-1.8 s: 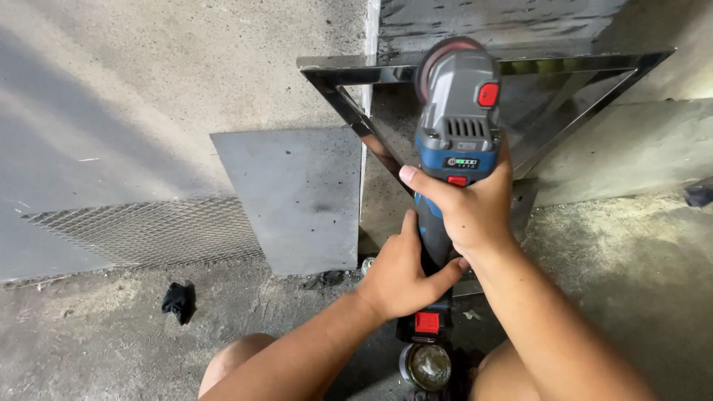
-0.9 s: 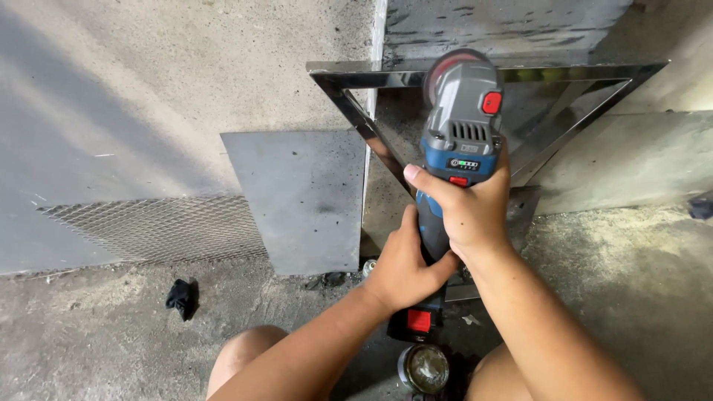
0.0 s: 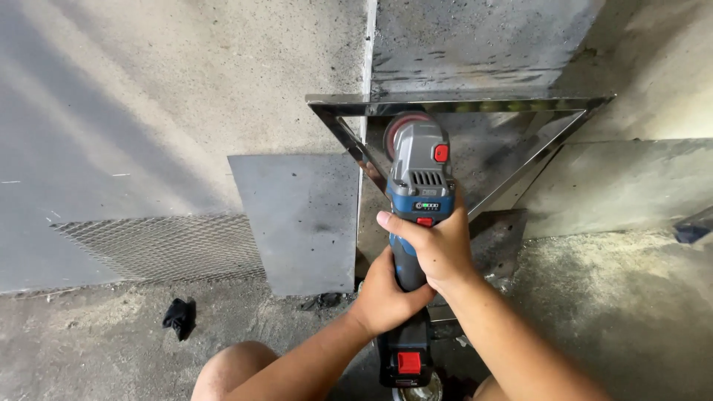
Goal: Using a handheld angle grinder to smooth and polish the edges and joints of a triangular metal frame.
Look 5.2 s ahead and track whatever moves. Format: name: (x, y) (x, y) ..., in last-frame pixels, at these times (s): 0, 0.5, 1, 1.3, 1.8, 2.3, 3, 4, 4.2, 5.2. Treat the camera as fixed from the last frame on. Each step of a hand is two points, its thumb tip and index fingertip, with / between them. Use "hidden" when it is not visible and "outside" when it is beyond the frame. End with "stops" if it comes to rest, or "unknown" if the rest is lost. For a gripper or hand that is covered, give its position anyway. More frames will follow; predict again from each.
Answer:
blue and gray cordless angle grinder: (416, 228) (415, 262) (432, 268) (435, 265) (436, 264) (451, 236) (448, 190) (460, 170) (473, 175) (580, 181)
left hand: (431, 285)/(418, 262) (442, 316)/(436, 296) (436, 323)/(433, 306) (440, 318)/(438, 304) (445, 313)/(444, 298) (496, 288)/(485, 255) (449, 146)/(445, 154) (452, 106)/(455, 122) (470, 112)/(477, 124) (595, 125)/(593, 132)
right hand: (383, 214)/(408, 188) (382, 254)/(412, 215) (403, 250)/(440, 224) (408, 249)/(446, 220) (407, 246)/(442, 221) (447, 174)/(446, 156) (331, 52)/(342, 84) (331, 31)/(343, 97) (346, 37)/(355, 93) (465, 38)/(460, 84)

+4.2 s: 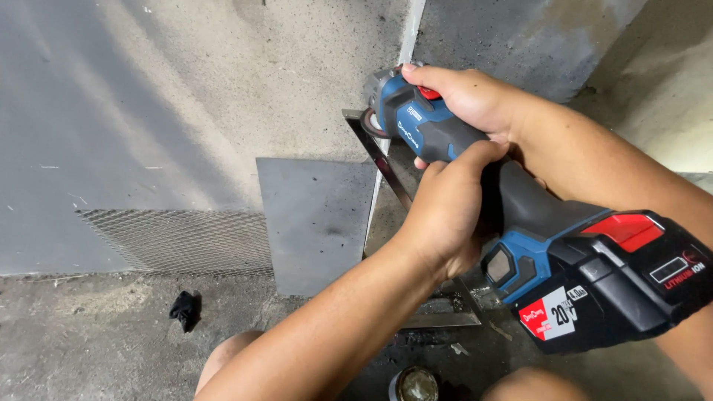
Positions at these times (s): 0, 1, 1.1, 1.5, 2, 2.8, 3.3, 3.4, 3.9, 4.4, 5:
blue and gray cordless angle grinder: (499, 192) (586, 203) (588, 205) (524, 199) (491, 201) (609, 211) (609, 206) (600, 201) (639, 205) (697, 202) outside
left hand: (504, 141)/(505, 150) (602, 159)/(599, 163) (603, 159)/(601, 165) (526, 152)/(532, 156) (487, 159)/(492, 168) (630, 162)/(604, 177) (623, 158)/(601, 171) (611, 154)/(596, 168) (663, 155)/(638, 174) (712, 161)/(686, 174) outside
right hand: (400, 70)/(400, 115) (496, 77)/(486, 113) (499, 78)/(488, 123) (427, 74)/(425, 113) (392, 78)/(397, 97) (532, 84)/(517, 117) (528, 78)/(518, 106) (518, 77)/(512, 101) (565, 82)/(552, 107) (669, 83)/(607, 132) (710, 85)/(642, 136)

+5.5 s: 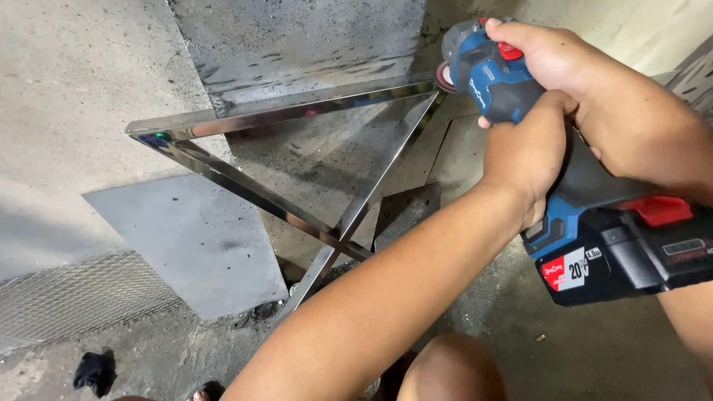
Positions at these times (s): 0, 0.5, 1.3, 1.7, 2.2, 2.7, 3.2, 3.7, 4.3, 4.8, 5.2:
blue and gray cordless angle grinder: (559, 154) (567, 129) (513, 183) (434, 210) (416, 209) (386, 207) (389, 204) (395, 202) (437, 182) stops
left hand: (568, 103)/(570, 114) (580, 83)/(584, 99) (516, 130)/(519, 134) (450, 179)/(445, 180) (445, 241)/(423, 216) (417, 241)/(401, 219) (416, 238)/(397, 213) (422, 237)/(403, 213) (445, 223)/(427, 200) stops
right hand: (503, 22)/(453, 82) (519, 7)/(478, 75) (419, 37)/(398, 96) (363, 78)/(366, 70) (429, 110)/(440, 97) (379, 157)/(400, 107) (396, 154)/(424, 108) (408, 156)/(435, 112) (471, 124)/(497, 99) (481, 131)/(507, 106) (467, 139)/(493, 109)

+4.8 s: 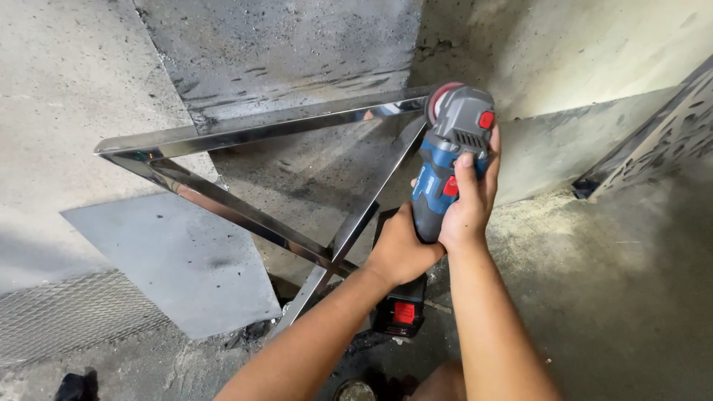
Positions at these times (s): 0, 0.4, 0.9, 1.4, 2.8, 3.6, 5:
blue and gray cordless angle grinder: (432, 206) (433, 208) (434, 208) (436, 208) (451, 198) (440, 200) (449, 191)
left hand: (440, 248)/(426, 224) (441, 249)/(426, 221) (441, 250)/(426, 221) (443, 247)/(425, 213) (462, 237)/(428, 211) (462, 239)/(431, 219) (469, 227)/(434, 206)
right hand: (478, 149)/(507, 123) (463, 158)/(491, 126) (465, 156)/(494, 124) (470, 158)/(496, 125) (429, 169)/(474, 146) (413, 177)/(461, 141) (423, 163)/(468, 133)

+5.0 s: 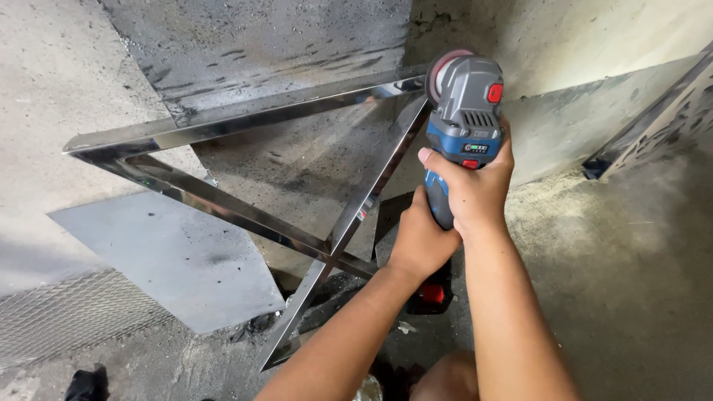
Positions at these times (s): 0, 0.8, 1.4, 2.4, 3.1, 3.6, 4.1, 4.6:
blue and gray cordless angle grinder: (450, 178) (452, 183) (452, 185) (483, 181) (466, 175) (466, 183) (467, 185) (461, 188)
left hand: (472, 216)/(435, 194) (480, 224)/(444, 202) (482, 221)/(446, 202) (491, 233)/(465, 204) (487, 215)/(463, 204) (486, 223)/(459, 212) (487, 224)/(459, 213) (481, 228)/(451, 215)
right hand: (421, 149)/(470, 115) (420, 163)/(473, 119) (418, 161)/(473, 116) (452, 151)/(479, 142) (440, 157)/(461, 138) (435, 160)/(463, 145) (440, 164)/(461, 147) (433, 173)/(452, 154)

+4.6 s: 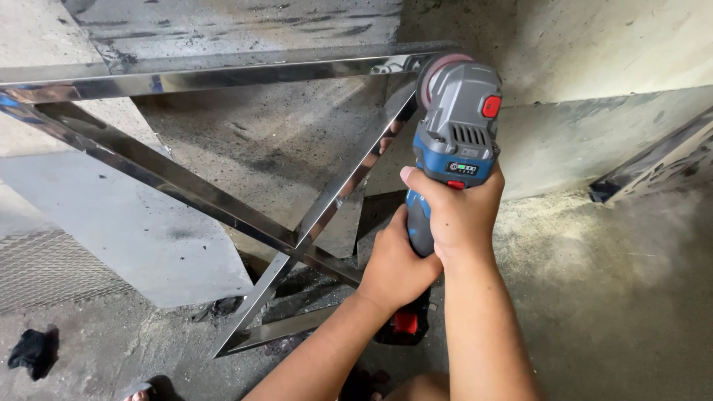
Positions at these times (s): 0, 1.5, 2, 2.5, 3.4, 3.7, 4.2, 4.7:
blue and gray cordless angle grinder: (439, 195) (435, 204) (427, 205) (420, 202) (407, 195) (382, 195) (342, 205) (306, 221)
left hand: (456, 244)/(427, 223) (456, 253)/(430, 231) (452, 254)/(425, 233) (445, 251)/(418, 230) (424, 243)/(401, 223) (409, 241)/(386, 220) (368, 253)/(350, 232) (333, 264)/(321, 243)
right hand: (408, 173)/(433, 153) (409, 181)/(430, 162) (395, 186)/(417, 163) (389, 182)/(411, 158) (374, 172)/(408, 142) (344, 176)/(380, 143) (305, 184)/(339, 148) (270, 205)/(309, 163)

